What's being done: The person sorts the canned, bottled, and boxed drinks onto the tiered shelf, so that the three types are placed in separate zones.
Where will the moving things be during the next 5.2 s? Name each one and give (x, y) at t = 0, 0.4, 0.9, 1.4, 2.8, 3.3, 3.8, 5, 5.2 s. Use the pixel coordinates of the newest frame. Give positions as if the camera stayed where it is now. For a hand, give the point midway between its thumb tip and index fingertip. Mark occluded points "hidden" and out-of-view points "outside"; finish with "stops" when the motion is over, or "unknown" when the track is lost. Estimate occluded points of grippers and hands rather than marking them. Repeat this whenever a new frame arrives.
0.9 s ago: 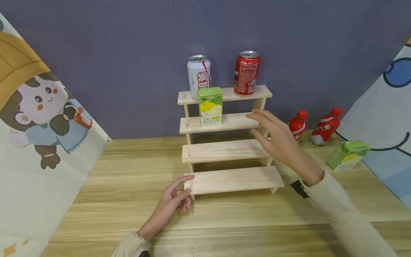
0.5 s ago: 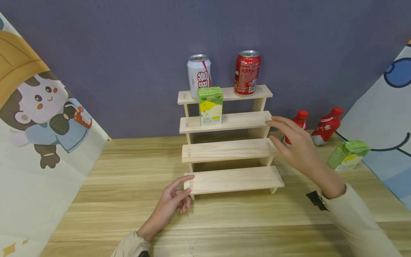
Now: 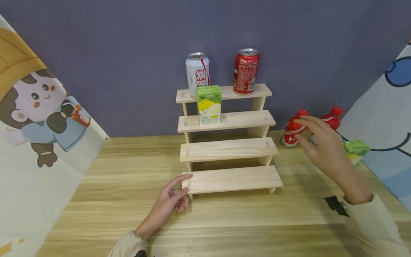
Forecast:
green and yellow juice box: (355, 151) (355, 151) (355, 151) (355, 151) (334, 155) (331, 154) (329, 154) (285, 135) (285, 134)
right hand: (299, 130) (325, 126) (349, 133) (361, 141) (344, 142) (343, 143) (339, 142) (317, 133) (312, 134)

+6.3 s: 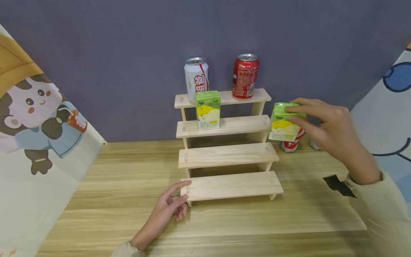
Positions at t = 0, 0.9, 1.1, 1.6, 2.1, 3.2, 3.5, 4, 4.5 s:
green and yellow juice box: (286, 122) (257, 109) (253, 109) stops
right hand: (293, 117) (261, 101) (256, 101) (254, 98) (257, 96) (259, 95) (265, 98) (278, 109) (287, 115)

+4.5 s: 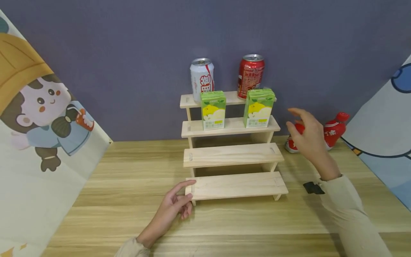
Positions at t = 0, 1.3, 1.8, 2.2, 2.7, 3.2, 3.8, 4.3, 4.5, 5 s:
small red bottle: (295, 137) (298, 134) (298, 135) (297, 135) (298, 135) (298, 136) (298, 130) (298, 126) (298, 127) (293, 135)
right hand: (292, 115) (304, 123) (304, 124) (304, 124) (304, 125) (304, 125) (302, 118) (303, 115) (302, 115) (298, 123)

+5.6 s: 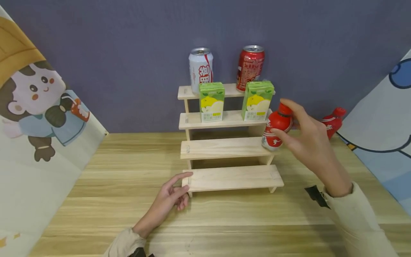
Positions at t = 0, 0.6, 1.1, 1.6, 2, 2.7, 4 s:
small red bottle: (277, 128) (251, 124) (228, 126) (217, 129) stops
right hand: (280, 119) (251, 116) (225, 118) (214, 119) (214, 118) (215, 118) (245, 124)

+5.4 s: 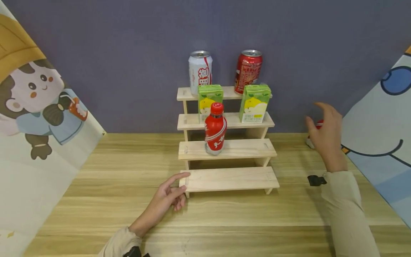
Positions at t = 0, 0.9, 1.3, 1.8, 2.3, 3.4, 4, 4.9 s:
small red bottle: (316, 131) (324, 129) (324, 129) (321, 129) (320, 131) (309, 123) (303, 118) (289, 122)
right hand: (316, 109) (331, 119) (332, 120) (329, 122) (327, 122) (315, 113) (308, 108) (290, 112)

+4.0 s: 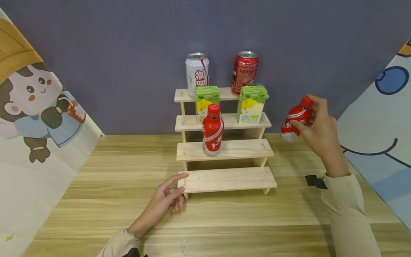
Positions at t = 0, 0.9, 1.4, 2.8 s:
small red bottle: (297, 119) (281, 122) (264, 126) (259, 127)
right hand: (304, 108) (286, 112) (268, 118) (266, 117)

